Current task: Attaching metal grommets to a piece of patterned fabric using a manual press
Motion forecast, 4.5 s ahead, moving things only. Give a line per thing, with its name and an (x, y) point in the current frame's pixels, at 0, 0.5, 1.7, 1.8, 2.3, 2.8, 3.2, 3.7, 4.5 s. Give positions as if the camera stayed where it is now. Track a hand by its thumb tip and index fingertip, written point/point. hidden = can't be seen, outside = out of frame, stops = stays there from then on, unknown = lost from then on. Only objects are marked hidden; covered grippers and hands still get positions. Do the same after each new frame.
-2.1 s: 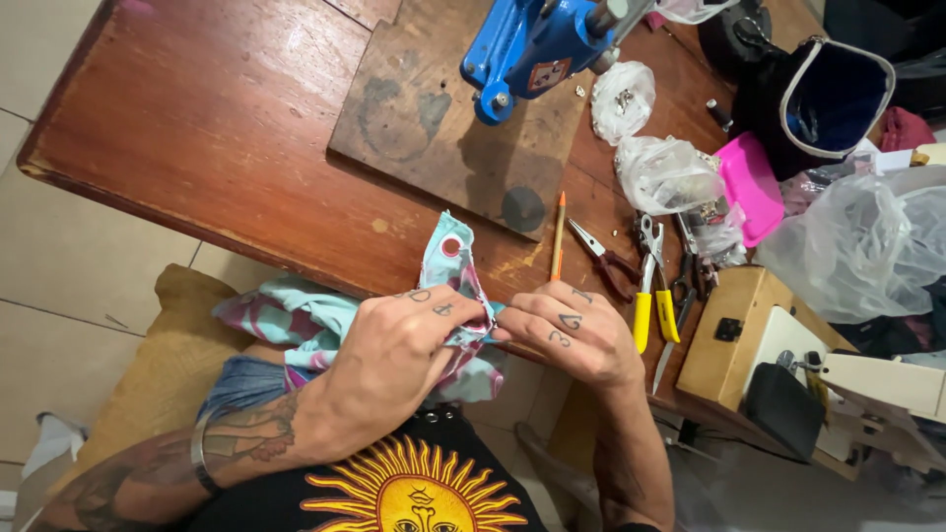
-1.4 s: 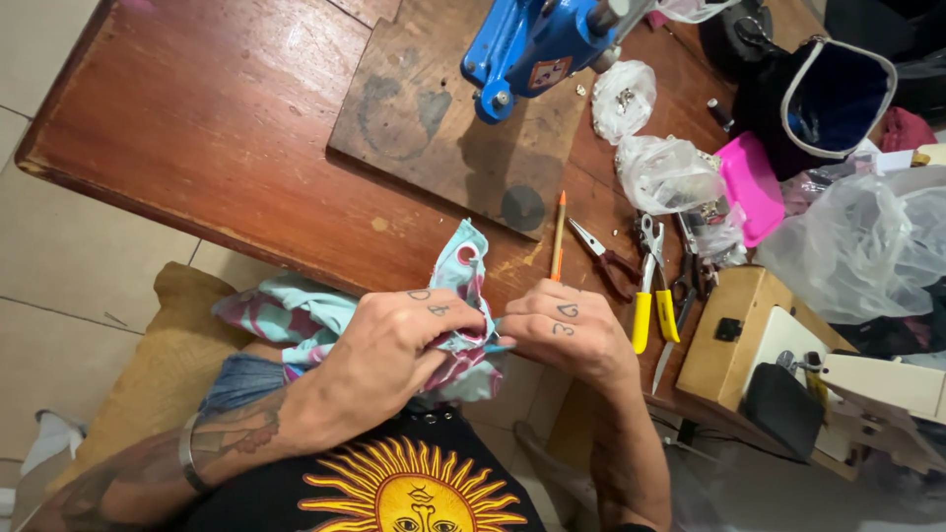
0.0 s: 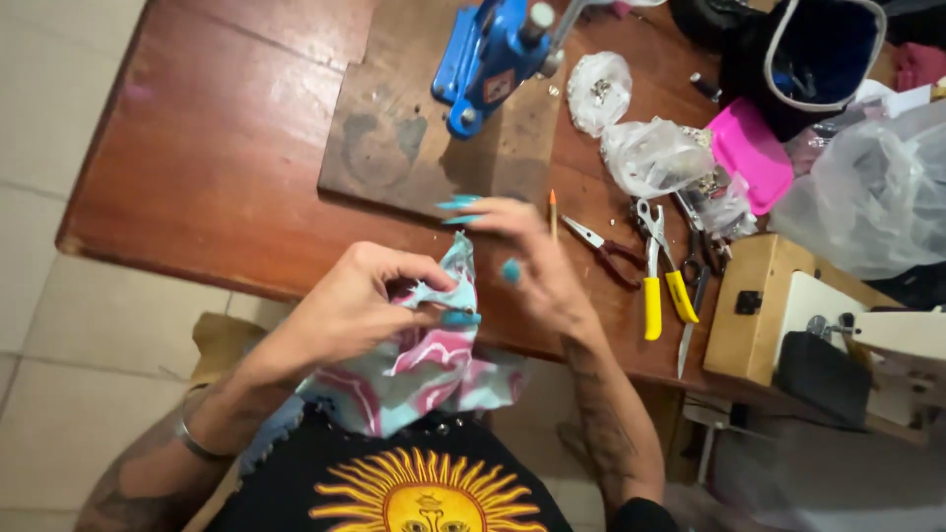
light blue fabric with pink patterns: (421, 355) (420, 290) (409, 255) (408, 253) (409, 258) (406, 261) (402, 261) (398, 269) (403, 263)
metal press lever with blue grip: (569, 21) (569, 21) (569, 21) (569, 21) (569, 21) outside (662, 11) (518, 165) outside
left hand: (443, 317)/(461, 302) (455, 158)/(459, 168) (446, 96)/(442, 88) (446, 96)/(441, 87) (445, 100)/(434, 95) (441, 106)/(430, 103) (443, 108)/(433, 99) (440, 109)/(431, 94) (434, 112)/(431, 98)
right hand: (507, 271)/(468, 226) (508, 159)/(504, 186) (503, 103)/(499, 124) (500, 108)/(496, 128) (546, 77)/(553, 54) outside outside (593, 332)/(550, 277) outside

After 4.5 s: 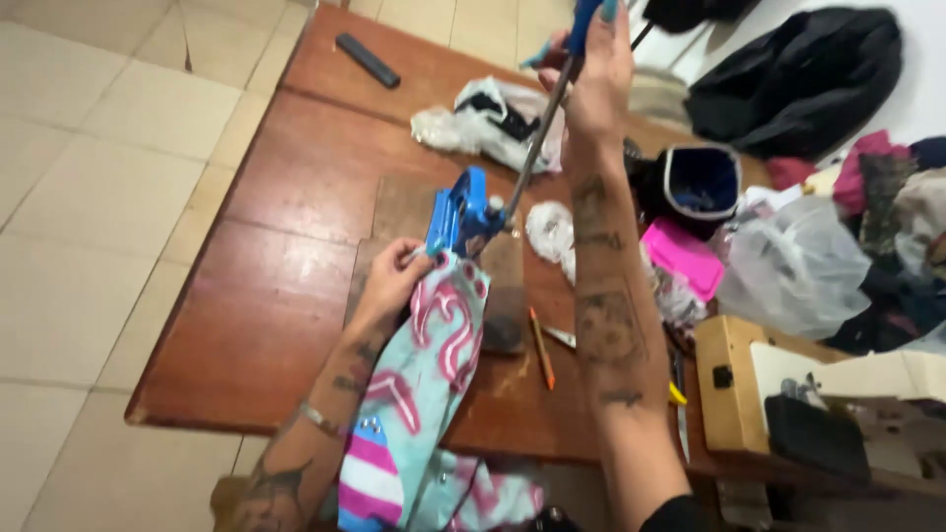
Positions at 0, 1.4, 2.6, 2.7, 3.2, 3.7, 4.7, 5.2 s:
light blue fabric with pink patterns: (418, 377) (502, 506) (486, 448) (494, 455) (489, 486) (514, 530) (475, 427) (472, 433)
metal press lever with blue grip: (553, 106) (510, 179) stops
left hand: (431, 254)/(426, 245) (530, 423)/(528, 436) (489, 375)/(484, 375) (497, 391)/(487, 378) (500, 456)/(501, 425) (506, 516)/(494, 494) (480, 386)/(463, 382) (474, 385)/(468, 388)
right hand: (607, 13)/(595, 0) (557, 417)/(539, 410) (520, 391)/(520, 392) (525, 388)/(524, 393) (534, 432)/(526, 424) (569, 515)/(571, 503) (627, 271)/(632, 275) (600, 269)/(598, 265)

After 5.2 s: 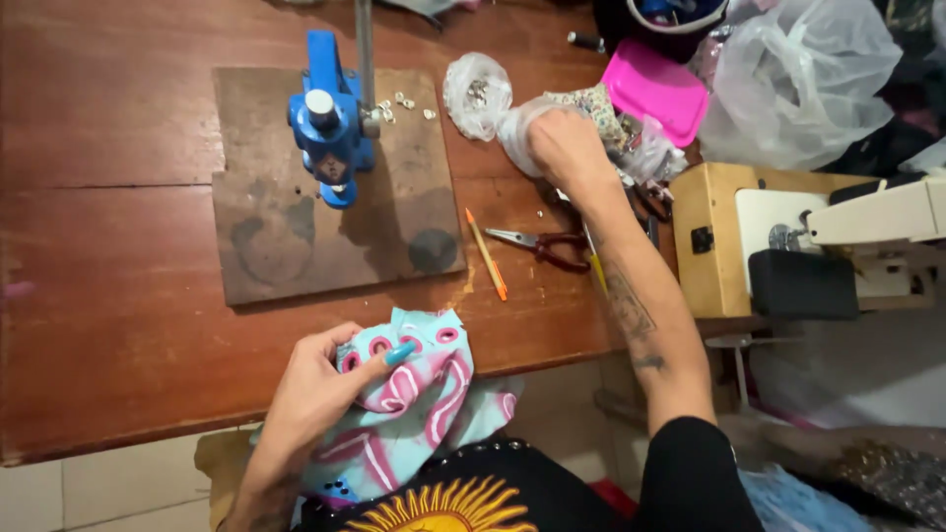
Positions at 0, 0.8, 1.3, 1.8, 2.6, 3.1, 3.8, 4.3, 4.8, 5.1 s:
light blue fabric with pink patterns: (402, 414) (391, 429) (394, 420) (390, 433) (382, 448) (382, 447) (388, 441) (397, 444) (389, 451) (388, 451)
small metal grommet: hidden (408, 302) (388, 309) hidden hidden hidden (388, 345) hidden hidden hidden
left hand: (396, 356)/(389, 361) (399, 377)/(393, 358) (393, 371)/(393, 351) (387, 393)/(393, 379) (389, 404)/(395, 389) (390, 404)/(395, 391) (396, 380)/(390, 364) (402, 370)/(373, 349) (391, 378)/(387, 361) (391, 377)/(384, 361)
right hand: (551, 148)/(548, 143) (425, 305)/(420, 289) (403, 282)/(403, 263) (425, 299)/(440, 296) (415, 306)/(417, 302) (397, 312)/(404, 302) (393, 334)/(388, 329) (404, 354)/(398, 348) (398, 367)/(391, 364) (400, 364)/(397, 374)

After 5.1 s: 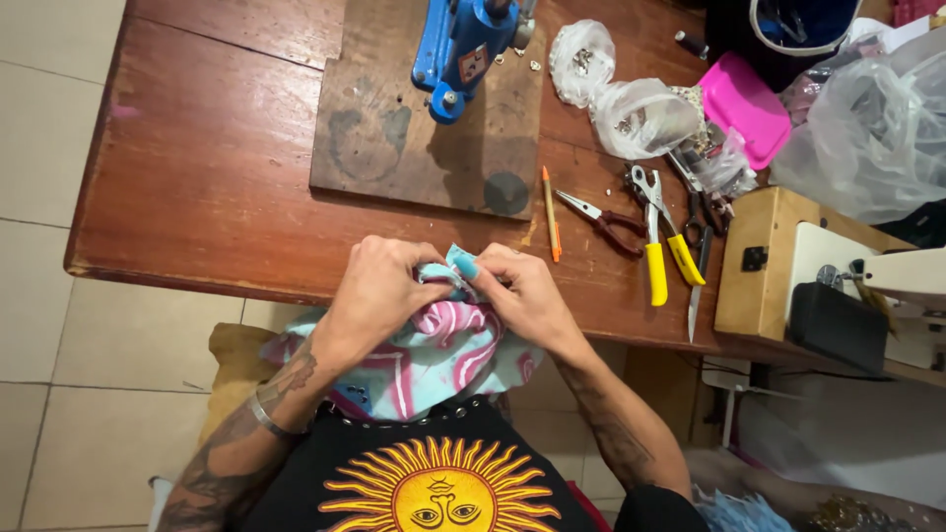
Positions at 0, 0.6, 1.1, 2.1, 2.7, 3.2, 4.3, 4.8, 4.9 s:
light blue fabric with pink patterns: (432, 352) (436, 352) (436, 351) (447, 343) (457, 335) (456, 345) (461, 314) (448, 318) (444, 317)
left hand: (449, 287)/(447, 270) (456, 290)/(439, 265) (458, 287)/(442, 279) (481, 281)/(470, 277) (488, 286)/(479, 278) (469, 292)/(464, 286) (473, 258)/(469, 263) (467, 258)/(463, 267) (465, 259)/(452, 271)
right hand: (465, 274)/(459, 283) (461, 277)/(455, 276) (461, 274)/(460, 267) (472, 262)/(478, 248) (488, 253)/(493, 262) (484, 270)/(490, 271) (668, 131)/(672, 133) (590, 49)/(595, 54) (579, 47)/(590, 47)

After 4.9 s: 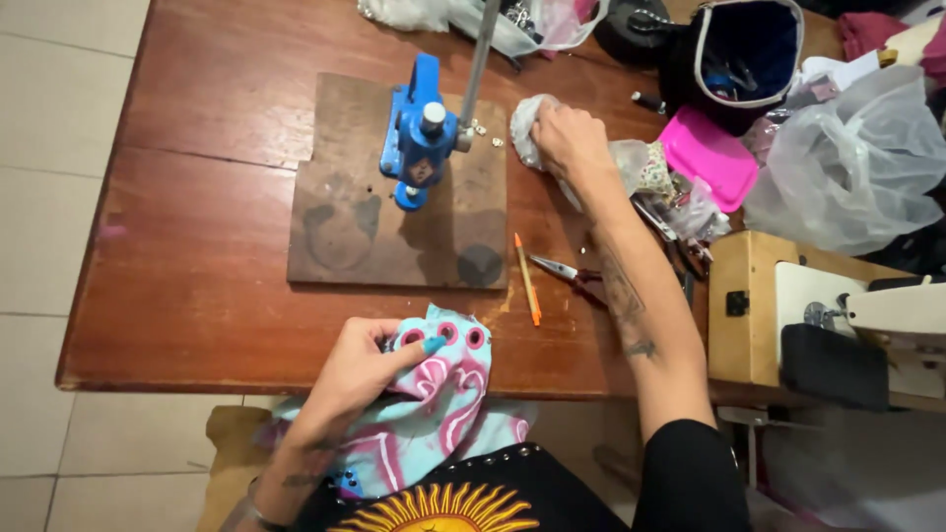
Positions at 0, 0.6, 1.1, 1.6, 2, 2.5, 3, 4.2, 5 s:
light blue fabric with pink patterns: (421, 406) (412, 415) (441, 414) (436, 428) (439, 428) (442, 430) (429, 428) (392, 325) (382, 325)
left hand: (439, 344)/(427, 358) (439, 346)/(417, 364) (458, 383)/(439, 387) (460, 400)/(447, 397) (461, 412)/(451, 409) (456, 430)/(453, 420) (437, 428)/(437, 423) (384, 189)/(384, 193) (375, 173)/(372, 177)
right hand: (539, 123)/(551, 120) (560, 117)/(582, 120) (454, 393)/(468, 384) (454, 405)/(471, 394) (460, 408)/(466, 399) (457, 417)/(464, 413) (448, 415)/(450, 405) (449, 178)/(445, 201) (442, 177)/(438, 201)

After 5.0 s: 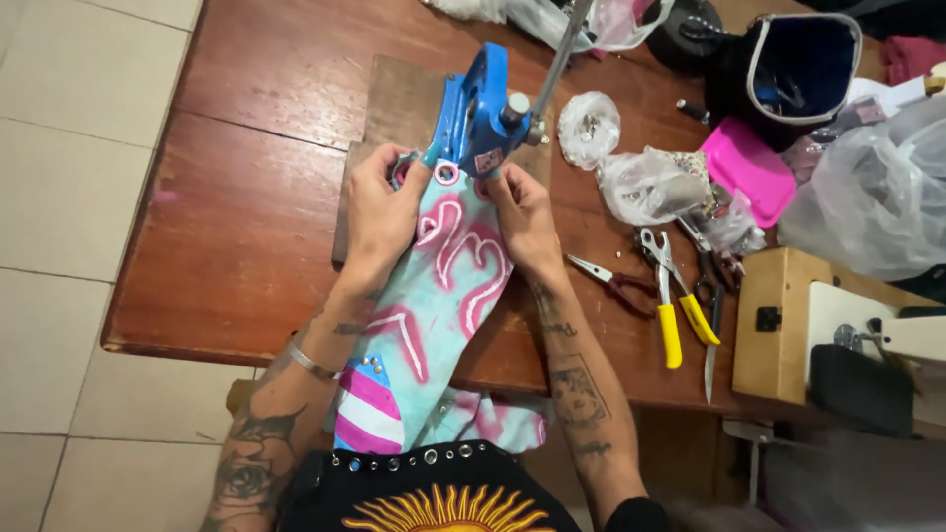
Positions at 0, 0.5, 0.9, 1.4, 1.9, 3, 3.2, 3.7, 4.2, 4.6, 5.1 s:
metal press lever with blue grip: (565, 44) (565, 44) outside (559, 169) (521, 249) outside (578, 7) (576, 5) (602, 147) (521, 259) (573, 186)
left hand: (428, 158)/(423, 162) (423, 167)/(419, 169) (416, 173)/(415, 167) (414, 171)/(411, 164) (418, 172)/(418, 169) (422, 165)/(417, 170) (423, 159)/(418, 159) (424, 168)/(418, 163) stops
right hand: (492, 167)/(485, 192) (541, 127)/(532, 134) outside (705, 181)/(645, 219) (596, 407)/(537, 382) outside (532, 128)/(528, 106) outside (753, 98)/(631, 170) (543, 438)/(515, 411) (560, 224)/(531, 224)

